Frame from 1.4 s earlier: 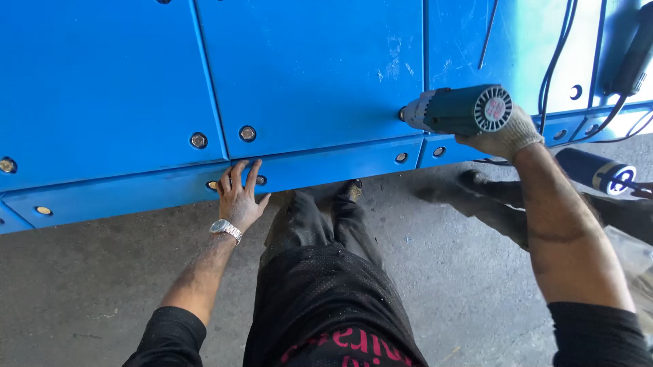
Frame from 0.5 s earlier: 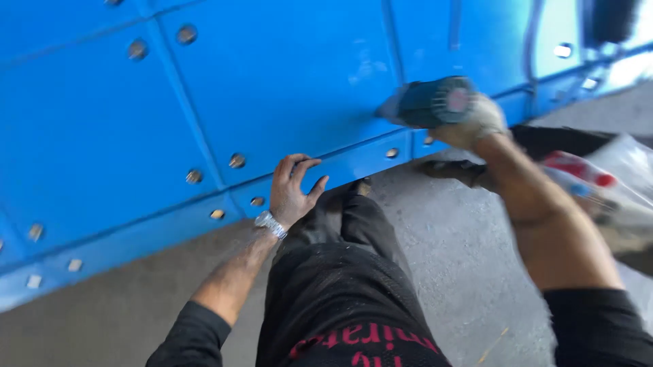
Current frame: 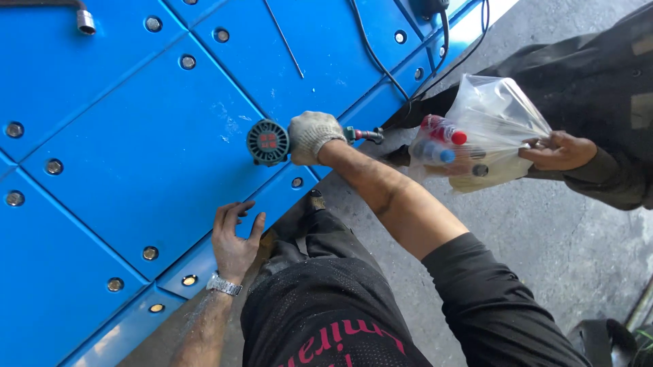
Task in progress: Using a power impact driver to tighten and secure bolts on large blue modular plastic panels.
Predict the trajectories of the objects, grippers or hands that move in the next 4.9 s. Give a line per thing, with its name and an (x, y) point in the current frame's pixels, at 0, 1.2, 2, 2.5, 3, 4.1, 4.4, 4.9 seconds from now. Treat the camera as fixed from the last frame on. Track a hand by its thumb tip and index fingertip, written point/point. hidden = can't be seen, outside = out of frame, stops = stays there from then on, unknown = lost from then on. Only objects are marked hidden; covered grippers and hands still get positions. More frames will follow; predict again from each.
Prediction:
green and silver corded impact driver: (271, 142) (312, 168) (170, 176) (183, 149) stops
off-white knit work glove: (314, 137) (335, 136) (337, 179) (292, 154) (223, 102) (251, 72) stops
red drink bottle: (442, 129) (442, 129) (442, 129) (442, 129) (442, 129) (515, 132) (505, 124) (499, 127)
translucent plastic carrier bag: (482, 133) (482, 133) (482, 133) (482, 133) (482, 133) (482, 133) (567, 110) (568, 95)
left hand: (266, 215)/(252, 206) (303, 197)/(268, 158) (112, 168)/(105, 175) (249, 144)/(268, 145) (234, 82)/(228, 78) (438, 122)/(437, 134) (453, 125)/(448, 131) (456, 154)/(447, 141)
right hand: (305, 156)/(308, 150) (303, 169)/(305, 151) (303, 186)/(305, 177) (244, 149)/(250, 117) (350, 258)/(338, 248) (515, 151)/(528, 153) (493, 151)/(510, 155) (499, 153)/(517, 155)

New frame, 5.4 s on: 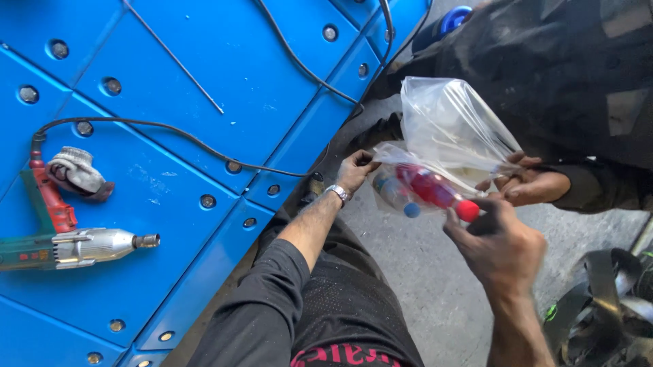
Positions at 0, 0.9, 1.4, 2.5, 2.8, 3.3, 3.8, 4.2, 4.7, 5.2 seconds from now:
red drink bottle: (433, 190) (414, 277) (416, 236) (382, 110) (393, 129) (413, 163) (458, 190) (495, 244) (490, 243) (439, 146)
clear plastic cup of ice: hidden hidden hidden hidden hidden (386, 121) (442, 133) (454, 201) (437, 207) (395, 111)
translucent plastic carrier bag: (445, 141) (422, 152) (421, 142) (435, 119) (427, 121) (432, 115) (435, 115) (427, 102) (442, 71) (522, 98)
left hand: (380, 163)/(377, 161) (421, 155)/(428, 137) (430, 163)/(420, 152) (364, 136)/(357, 128) (376, 145)/(369, 140) (374, 132)/(364, 124) (399, 101)/(396, 101) (467, 101)/(496, 60) (486, 92)/(502, 41) (320, 109)/(311, 110)
right hand: (448, 215)/(479, 199) (436, 310)/(430, 269) (428, 220)/(416, 209) (373, 118)/(381, 112) (389, 109)/(385, 114) (398, 111)/(404, 110) (469, 134)/(472, 137) (484, 205)/(483, 207) (462, 209)/(460, 211) (420, 103)/(419, 108)

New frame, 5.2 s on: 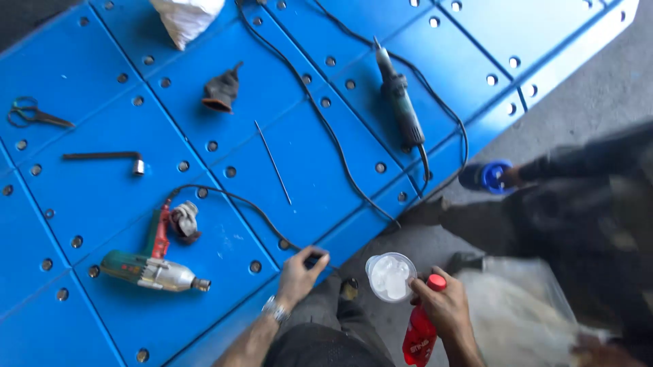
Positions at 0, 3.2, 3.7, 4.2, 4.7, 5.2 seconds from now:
red drink bottle: (422, 326) outside outside (524, 0) outside outside
clear plastic cup of ice: (391, 277) outside outside (496, 7) outside outside
right hand: (414, 279)/(415, 281) outside outside (510, 13)/(511, 15) outside outside

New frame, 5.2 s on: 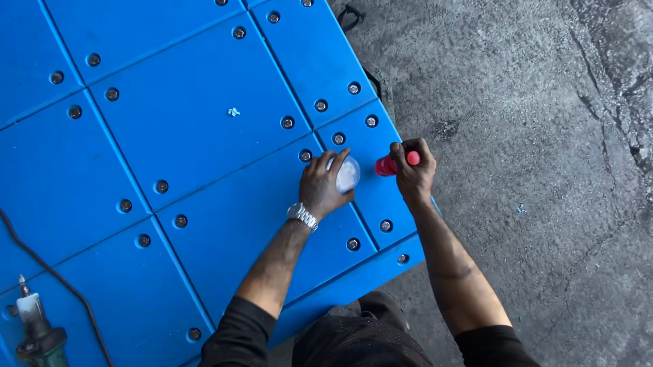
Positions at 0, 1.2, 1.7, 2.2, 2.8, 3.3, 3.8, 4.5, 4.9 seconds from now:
red drink bottle: (395, 163) (346, 118) hidden hidden hidden hidden hidden hidden hidden
clear plastic cup of ice: (344, 173) (302, 101) hidden hidden hidden hidden hidden hidden hidden
left hand: (349, 194)/(346, 150) (283, 250)/(273, 236) unknown

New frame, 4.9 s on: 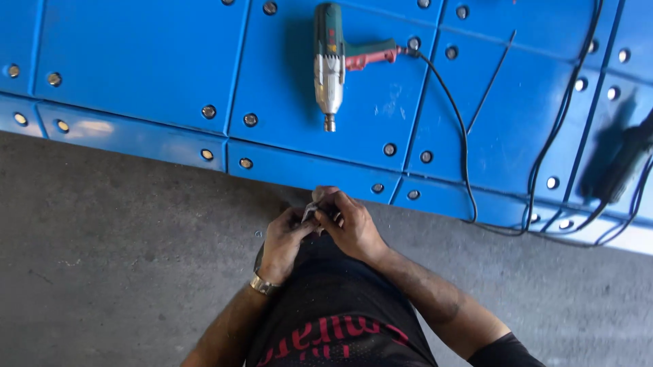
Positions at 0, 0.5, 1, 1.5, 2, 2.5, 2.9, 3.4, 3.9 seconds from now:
off-white knit work glove: (318, 209) (310, 218) (297, 195) (331, 168) (306, 170) (320, 189) (316, 194) (309, 199) (271, 186)
left hand: (315, 221)/(314, 214) (306, 217)/(305, 212) (303, 220)/(299, 213) (329, 221)/(320, 221) (273, 169)/(275, 170) (248, 176)/(248, 137) (246, 173)/(247, 135) (247, 168)/(245, 130) (250, 169)/(260, 169)
right hand: (316, 215)/(326, 204) (320, 223)/(331, 220) (316, 215)/(316, 209) (339, 156)/(328, 131) (322, 151)/(294, 119) (329, 163)/(301, 144) (326, 166)/(298, 153) (318, 171)/(283, 160) (282, 168)/(255, 144)

